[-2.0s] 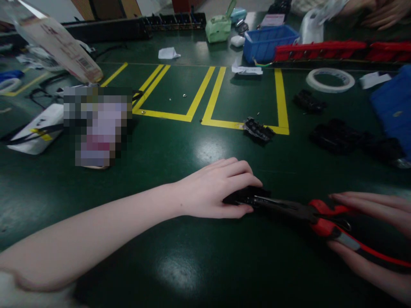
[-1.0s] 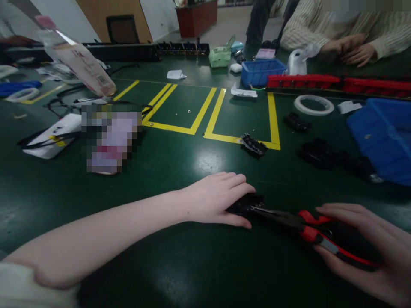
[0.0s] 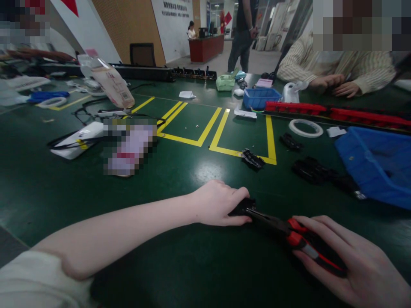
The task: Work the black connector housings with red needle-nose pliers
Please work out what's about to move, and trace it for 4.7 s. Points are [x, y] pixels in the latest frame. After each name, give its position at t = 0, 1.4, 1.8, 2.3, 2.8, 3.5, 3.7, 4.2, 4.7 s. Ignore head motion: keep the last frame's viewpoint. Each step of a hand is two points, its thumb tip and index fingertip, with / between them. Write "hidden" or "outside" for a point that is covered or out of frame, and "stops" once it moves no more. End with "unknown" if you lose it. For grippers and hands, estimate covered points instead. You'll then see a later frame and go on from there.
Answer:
left hand: [250, 222]/[245, 201] [250, 224]/[247, 203] [248, 222]/[247, 201] [248, 225]/[249, 204] [247, 224]/[249, 204] [246, 222]/[248, 202] [247, 223]/[249, 203] [248, 226]/[248, 202] [248, 217]/[253, 191]
right hand: [300, 252]/[293, 222] [301, 251]/[292, 225] [296, 249]/[291, 222] [300, 250]/[295, 222] [298, 248]/[294, 222] [296, 248]/[293, 222] [300, 247]/[293, 220] [302, 250]/[297, 222] [311, 243]/[301, 221]

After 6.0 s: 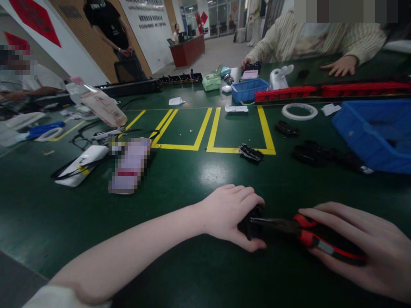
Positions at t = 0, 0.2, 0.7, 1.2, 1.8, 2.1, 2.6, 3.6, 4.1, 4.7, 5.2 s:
red and black needle-nose pliers: [304, 230] [305, 230] [303, 230] [302, 228] [302, 230] [302, 233] [306, 236] [314, 232] stops
black connector housing: [252, 224] [253, 225] [252, 225] [254, 226] [256, 230] [255, 235] [255, 237] [260, 231] [260, 230] [256, 218] [260, 224]
left hand: [264, 253]/[262, 209] [265, 256]/[263, 211] [264, 258]/[263, 213] [266, 256]/[265, 214] [265, 259]/[270, 214] [263, 263]/[272, 219] [261, 263]/[273, 222] [272, 272]/[275, 213] [273, 264]/[274, 209] [274, 258]/[289, 195] [277, 262]/[276, 184]
right hand: [318, 246]/[302, 217] [317, 244]/[302, 215] [317, 244]/[301, 216] [313, 239]/[297, 211] [314, 241]/[294, 212] [313, 242]/[292, 214] [318, 247]/[297, 218] [323, 241]/[305, 213] [323, 244]/[305, 214] [318, 240]/[306, 212] [319, 239]/[307, 211]

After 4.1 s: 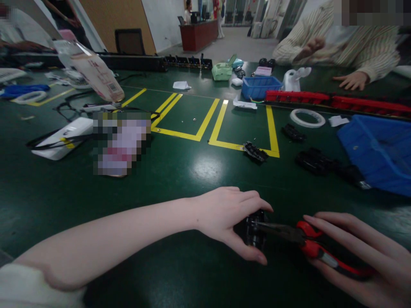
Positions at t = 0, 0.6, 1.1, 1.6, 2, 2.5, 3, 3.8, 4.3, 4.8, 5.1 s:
black connector housing: [256, 231] [254, 218] [258, 226] [258, 226] [257, 226] [256, 223] [255, 229] [257, 232] [254, 228] [257, 234] [257, 230]
left hand: [267, 267]/[273, 212] [269, 261]/[292, 200] [272, 266]/[280, 187] [271, 268]/[280, 187] [268, 264]/[279, 189] [266, 269]/[289, 203] [264, 278]/[291, 218] [268, 273]/[283, 195] [269, 269]/[279, 196] [267, 273]/[281, 198] [265, 268]/[283, 197]
right hand: [315, 252]/[303, 221] [311, 247]/[303, 219] [311, 246]/[306, 218] [311, 249]/[305, 221] [313, 250]/[307, 223] [311, 244]/[305, 222] [315, 246]/[310, 221] [317, 243]/[312, 219] [322, 246]/[318, 221] [315, 247]/[309, 219] [315, 248]/[308, 223]

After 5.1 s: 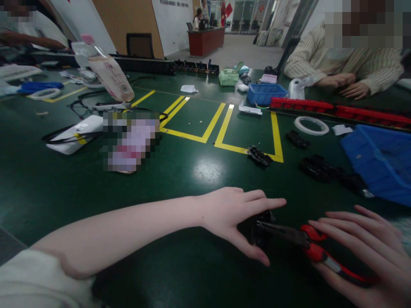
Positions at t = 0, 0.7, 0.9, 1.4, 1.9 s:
left hand: [269, 268]/[287, 201] [269, 279]/[289, 205] [270, 280]/[288, 203] [268, 274]/[287, 203] [266, 273]/[288, 205]

